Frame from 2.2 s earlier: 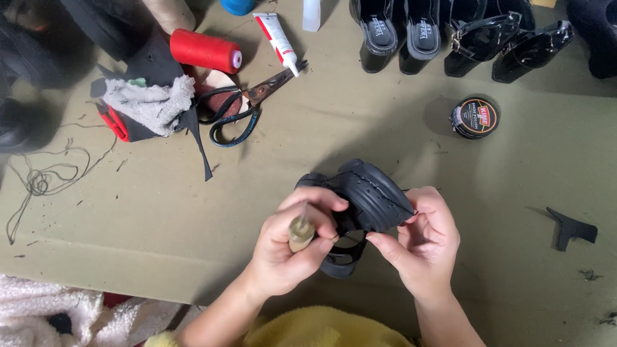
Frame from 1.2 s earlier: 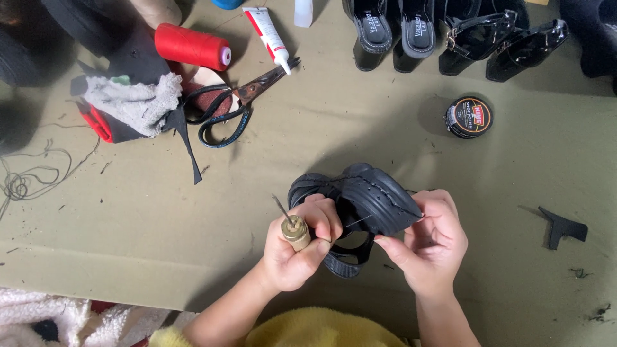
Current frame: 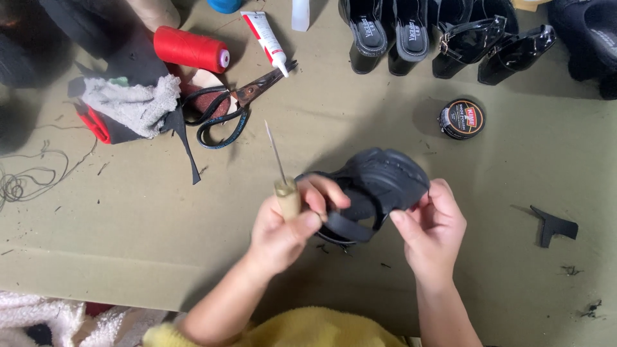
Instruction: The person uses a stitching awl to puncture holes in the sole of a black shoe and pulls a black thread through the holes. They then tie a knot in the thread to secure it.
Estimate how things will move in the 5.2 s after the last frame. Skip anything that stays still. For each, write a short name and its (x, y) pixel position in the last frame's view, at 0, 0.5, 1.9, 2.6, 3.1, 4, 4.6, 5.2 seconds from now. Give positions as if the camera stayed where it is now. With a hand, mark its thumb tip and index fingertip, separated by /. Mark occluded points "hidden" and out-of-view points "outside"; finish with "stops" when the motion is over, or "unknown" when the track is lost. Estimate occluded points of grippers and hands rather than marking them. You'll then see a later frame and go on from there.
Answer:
black strapped sandal: (366, 193) (322, 191) (327, 201) (317, 238) (321, 232) (325, 226) stops
wooden-handled stitching awl: (286, 191) (303, 249) (312, 256) (274, 240) (273, 237) (307, 243) stops
black stitching thread: (396, 219) (432, 216) stops
left hand: (315, 219)/(319, 219) (292, 257)/(311, 250) (305, 247)/(313, 252) (279, 250)/(296, 220) (279, 247)/(298, 226) (300, 256)/(285, 250) (301, 258)/(286, 255) (306, 259)/(293, 253)
right hand: (395, 210)/(408, 194) (354, 182)/(356, 186) (377, 235)/(388, 200) (302, 280)/(342, 225) (293, 278)/(311, 230) (301, 268)/(305, 234) stops

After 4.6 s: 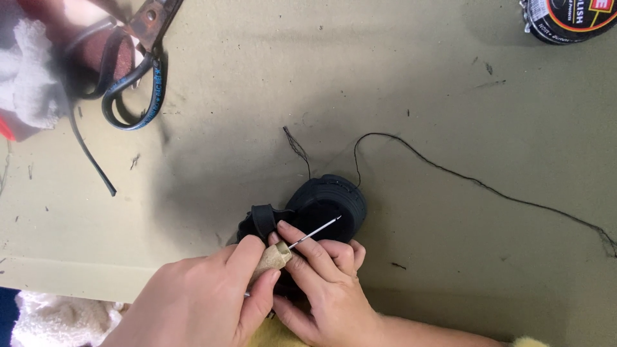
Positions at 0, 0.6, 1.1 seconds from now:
black strapped sandal: (304, 227) (304, 226) (283, 248)
wooden-handled stitching awl: (278, 254) (283, 254) (222, 219)
left hand: (269, 277)/(250, 273) (275, 279)/(262, 266) (218, 244)/(217, 237)

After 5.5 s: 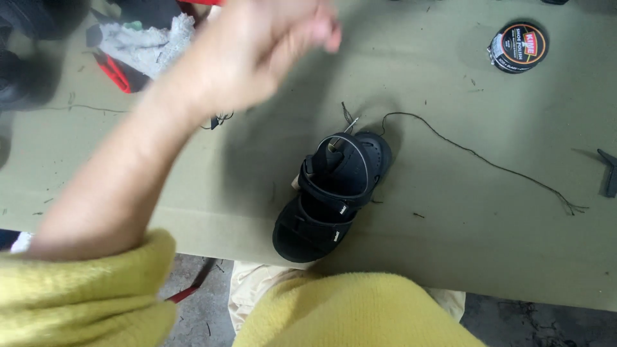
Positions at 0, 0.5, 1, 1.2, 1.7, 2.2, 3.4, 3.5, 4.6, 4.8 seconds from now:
black stitching thread: (472, 152) (472, 152) (472, 152) (472, 152) (350, 135) (355, 132) (384, 120) (378, 121) (375, 111) (371, 117)
long black thread: (217, 120) (204, 118) (194, 118) (544, 104) (491, 132) (578, 131) (574, 134) (580, 131) (543, 166) (524, 167)

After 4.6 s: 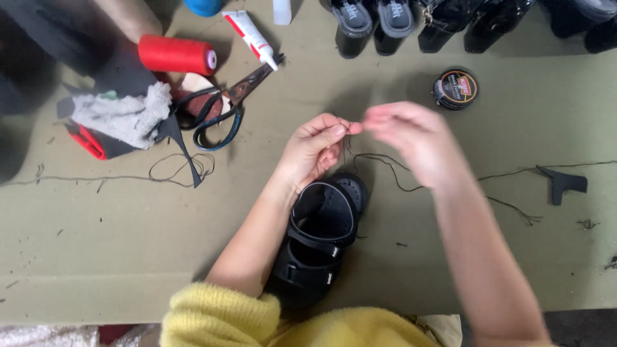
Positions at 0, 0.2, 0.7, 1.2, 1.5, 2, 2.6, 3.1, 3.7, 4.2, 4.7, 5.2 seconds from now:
black stitching thread: (347, 145) (344, 150) (347, 145) (346, 134) (349, 146) (364, 156) (351, 147) (357, 150) (362, 144) (370, 145) stops
long black thread: (492, 175) (477, 178) (471, 178) (468, 176) (468, 177) (471, 176) (476, 175) (469, 174) (474, 174) (476, 174) stops
left hand: (343, 128)/(346, 126) (341, 128)/(342, 125) (348, 123)/(351, 106) (344, 125)/(347, 100) (344, 144)/(347, 92) (352, 135)/(353, 120) (356, 136)/(358, 132) (364, 143)/(364, 142) (366, 138)/(367, 135) (372, 145)/(373, 142) stops
right hand: (382, 128)/(370, 115) (350, 136)/(345, 124) (353, 139)/(354, 137) (345, 145)/(347, 142) (353, 146)/(352, 140) (375, 128)/(377, 128) (404, 127)/(383, 127) (366, 156)/(360, 169) (375, 141)/(374, 130) (375, 141)/(372, 136) stops

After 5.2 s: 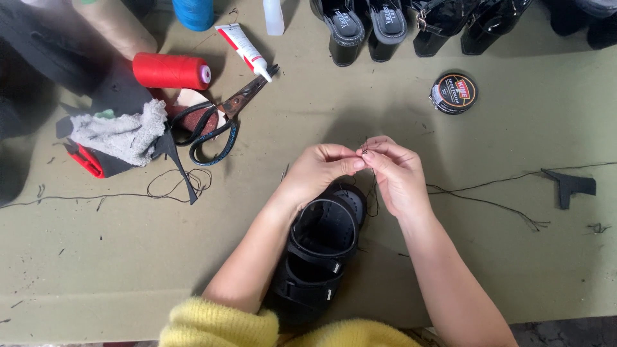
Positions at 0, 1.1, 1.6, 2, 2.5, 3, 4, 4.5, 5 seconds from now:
left hand: (364, 163)/(364, 157) (355, 153)/(357, 149) (354, 150)/(357, 145) (354, 174)/(369, 159) (355, 166)/(345, 172) (350, 159)/(350, 160) (351, 155)/(356, 157) (366, 162)/(369, 163) (365, 167)/(366, 165)
right hand: (366, 154)/(363, 150) (367, 156)/(358, 160) (358, 161)/(357, 164) (356, 163)/(356, 165) (358, 163)/(356, 169) (356, 167)/(354, 141) (356, 159)/(352, 155) (374, 156)/(375, 157) (375, 158)/(375, 160)

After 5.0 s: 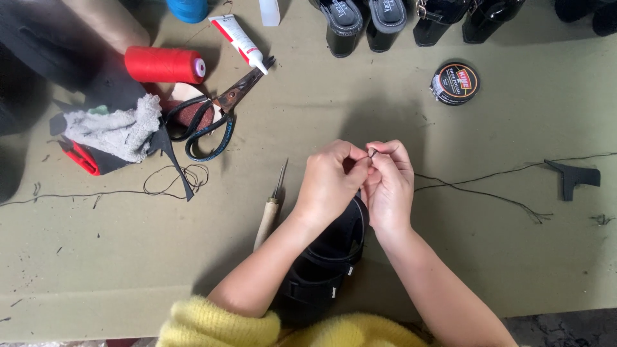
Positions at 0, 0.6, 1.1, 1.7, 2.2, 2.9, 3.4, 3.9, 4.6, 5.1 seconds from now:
left hand: (365, 162)/(365, 160) (361, 158)/(366, 163) (366, 164)/(369, 169) (362, 158)/(367, 161) (359, 157)/(359, 162) (365, 157)/(365, 147) (364, 155)/(366, 156) (358, 158)/(359, 162) (355, 153)/(355, 161) (360, 157)/(367, 160)
right hand: (374, 152)/(375, 154) (383, 156)/(373, 139) (373, 164)/(375, 160) (369, 154)/(370, 153) (371, 152)/(371, 155) (370, 150)/(368, 153) (371, 153)/(370, 155) stops

